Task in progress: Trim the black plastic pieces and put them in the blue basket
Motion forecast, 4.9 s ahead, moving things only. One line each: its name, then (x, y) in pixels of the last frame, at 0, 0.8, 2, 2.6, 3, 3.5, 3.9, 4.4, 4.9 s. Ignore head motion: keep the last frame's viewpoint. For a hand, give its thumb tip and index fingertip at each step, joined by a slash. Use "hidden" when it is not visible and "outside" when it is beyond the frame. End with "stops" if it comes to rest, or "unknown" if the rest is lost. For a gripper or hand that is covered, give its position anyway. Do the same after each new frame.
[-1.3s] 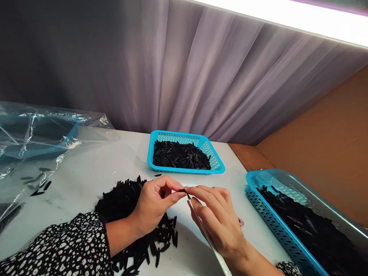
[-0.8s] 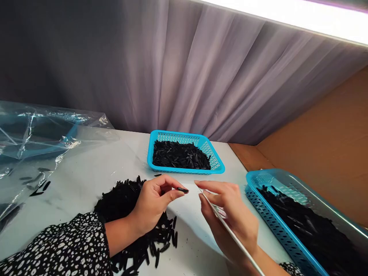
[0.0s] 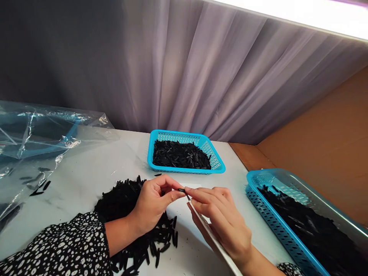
white-handled knife: (215, 240) (220, 238) (238, 234) (224, 239) (211, 244) (232, 234) (218, 235) (204, 232) (204, 199)
black plastic piece: (181, 190) (182, 191) (183, 189) (182, 191) (181, 192) (185, 191) (183, 190) (182, 194) (196, 166)
left hand: (187, 192)/(182, 192) (186, 193)/(181, 193) (188, 190)/(184, 190) (188, 193)/(183, 193) (187, 194)/(183, 194) (190, 193)/(184, 193) (190, 190)/(184, 190) (181, 179)/(180, 192) (187, 188)/(180, 177)
right hand: (195, 204)/(189, 210) (196, 203)/(193, 212) (202, 190)/(200, 197) (195, 204)/(193, 212) (194, 206)/(187, 209) (203, 194)/(200, 199) (194, 192)/(186, 192) (189, 193)/(182, 195) (198, 165)/(194, 166)

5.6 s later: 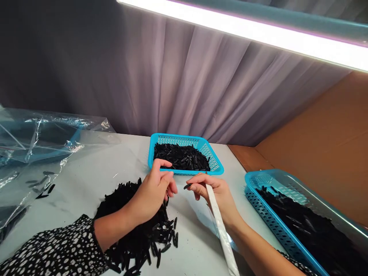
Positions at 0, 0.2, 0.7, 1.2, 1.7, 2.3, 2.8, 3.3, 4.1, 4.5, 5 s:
white-handled knife: (221, 228) (217, 228) (219, 228) (228, 227) (232, 224) (252, 199) (224, 221) (234, 223) (234, 223) (236, 217) (236, 211)
black plastic piece: (187, 186) (187, 183) (189, 185) (193, 183) (192, 181) (199, 181) hidden hidden hidden hidden hidden
handful of black plastic pieces: hidden hidden hidden (180, 206) (173, 200) (175, 202) (174, 200) (173, 192) (169, 188) (167, 185) (167, 185)
black plastic piece: hidden hidden hidden hidden hidden (183, 184) (186, 186) (191, 181) stops
black plastic piece: hidden hidden hidden hidden hidden hidden hidden (185, 196) (185, 190) (183, 188) (183, 187)
left hand: (173, 173)/(176, 169) (170, 240)/(173, 225) (168, 256)/(163, 245) (178, 211)/(177, 218) (183, 187)/(183, 198) (190, 186)/(182, 201) (187, 180)/(183, 198) (192, 193)/(185, 195) (187, 184)/(181, 190) (184, 181)/(174, 188) (183, 181)/(171, 188)
right hand: (187, 185)/(186, 185) (189, 183)/(188, 182) (191, 185)/(190, 184) (196, 181)/(195, 192) (198, 180)/(197, 190) (200, 177)/(198, 181) (189, 184)/(185, 185) (193, 179)/(189, 178) (193, 177)/(190, 182) (196, 175)/(191, 186) (194, 175)/(191, 189)

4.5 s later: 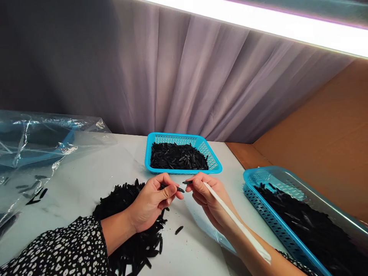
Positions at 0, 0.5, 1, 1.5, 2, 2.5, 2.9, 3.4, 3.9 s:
white-handled knife: (236, 219) (236, 213) (246, 201) (224, 230) (228, 230) (235, 228) (249, 215) (208, 229) (216, 229)
black plastic piece: (181, 189) (181, 189) (181, 190) (180, 189) (183, 189) (186, 184) hidden hidden hidden
left hand: (181, 183)/(171, 189) (180, 183)/(168, 190) (181, 186)/(170, 190) (182, 185)/(172, 191) (173, 175)/(175, 184) (185, 187)/(180, 190) (179, 184)/(177, 183) (179, 184)/(175, 183) (180, 185)/(179, 181)
right hand: (194, 177)/(188, 187) (192, 176)/(189, 190) (197, 169)/(193, 184) (180, 189)/(181, 194) (185, 185)/(185, 191) (190, 182)/(186, 181) (196, 175)/(194, 183) (181, 187)/(176, 185) (188, 185)/(184, 184)

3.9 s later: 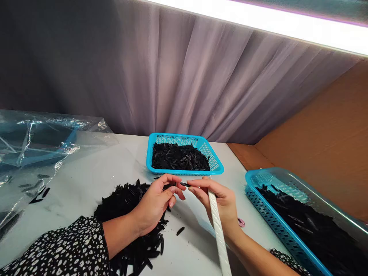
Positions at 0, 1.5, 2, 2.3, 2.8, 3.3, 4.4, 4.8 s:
white-handled knife: (219, 230) (224, 230) (215, 172) (250, 191) (232, 238) (229, 237) (219, 237) (214, 238)
black plastic piece: (185, 184) (186, 186) (192, 156) hidden hidden hidden hidden hidden
right hand: (189, 185)/(186, 184) (189, 185)/(187, 186) (193, 150)/(195, 160) (202, 160)/(190, 159) (189, 196)/(190, 202) (189, 196)/(189, 202) (191, 200)/(188, 205) (191, 200)/(187, 206)

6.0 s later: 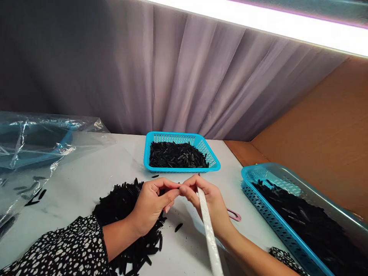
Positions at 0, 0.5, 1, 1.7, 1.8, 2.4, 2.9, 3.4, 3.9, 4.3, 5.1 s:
white-handled knife: (209, 228) (213, 227) (220, 224) (212, 226) (215, 225) (218, 226) (213, 226) (245, 202) (213, 227) (224, 224) (232, 215)
black plastic piece: hidden hidden (179, 184) (184, 183) (184, 183) (188, 183) (186, 183) (199, 189) hidden hidden hidden
black plastic piece: hidden hidden hidden hidden hidden (175, 183) (177, 181) (178, 184) (181, 188) (184, 184) (187, 182)
left hand: (182, 188)/(181, 189) (179, 182)/(182, 183) (178, 183)/(178, 170) (174, 181)/(175, 186) (173, 190)/(175, 187) (182, 183)/(180, 183) (179, 180)/(178, 181) (179, 183)/(178, 181) (179, 183)/(175, 183) (182, 188)/(183, 186) (186, 192)/(181, 190)
right hand: (180, 186)/(182, 194) (182, 183)/(187, 191) (183, 184)/(178, 181) (187, 185)/(181, 183) (187, 186)/(181, 182) (189, 185)/(184, 182) (189, 185)/(184, 183) (195, 173)/(193, 187) (184, 185)/(183, 187) (187, 179)/(188, 189) (192, 176)/(198, 190)

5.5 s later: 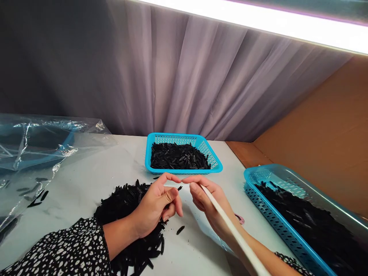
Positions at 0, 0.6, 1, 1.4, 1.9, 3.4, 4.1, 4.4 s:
white-handled knife: (232, 228) (223, 230) (224, 231) (242, 229) (261, 204) (236, 229) (201, 169) (237, 184)
left hand: (181, 184)/(180, 185) (185, 199)/(182, 185) (185, 190)/(183, 184) (187, 190)/(185, 190) (180, 184)/(182, 183) (183, 187)/(181, 189) (183, 191)/(181, 188) (183, 192)/(178, 191)
right hand: (189, 182)/(183, 185) (188, 184)/(185, 186) (191, 185)/(189, 187) (194, 180)/(193, 191) (201, 175)/(204, 189) (193, 182)/(189, 189) (186, 150)/(189, 152) (204, 150)/(192, 145)

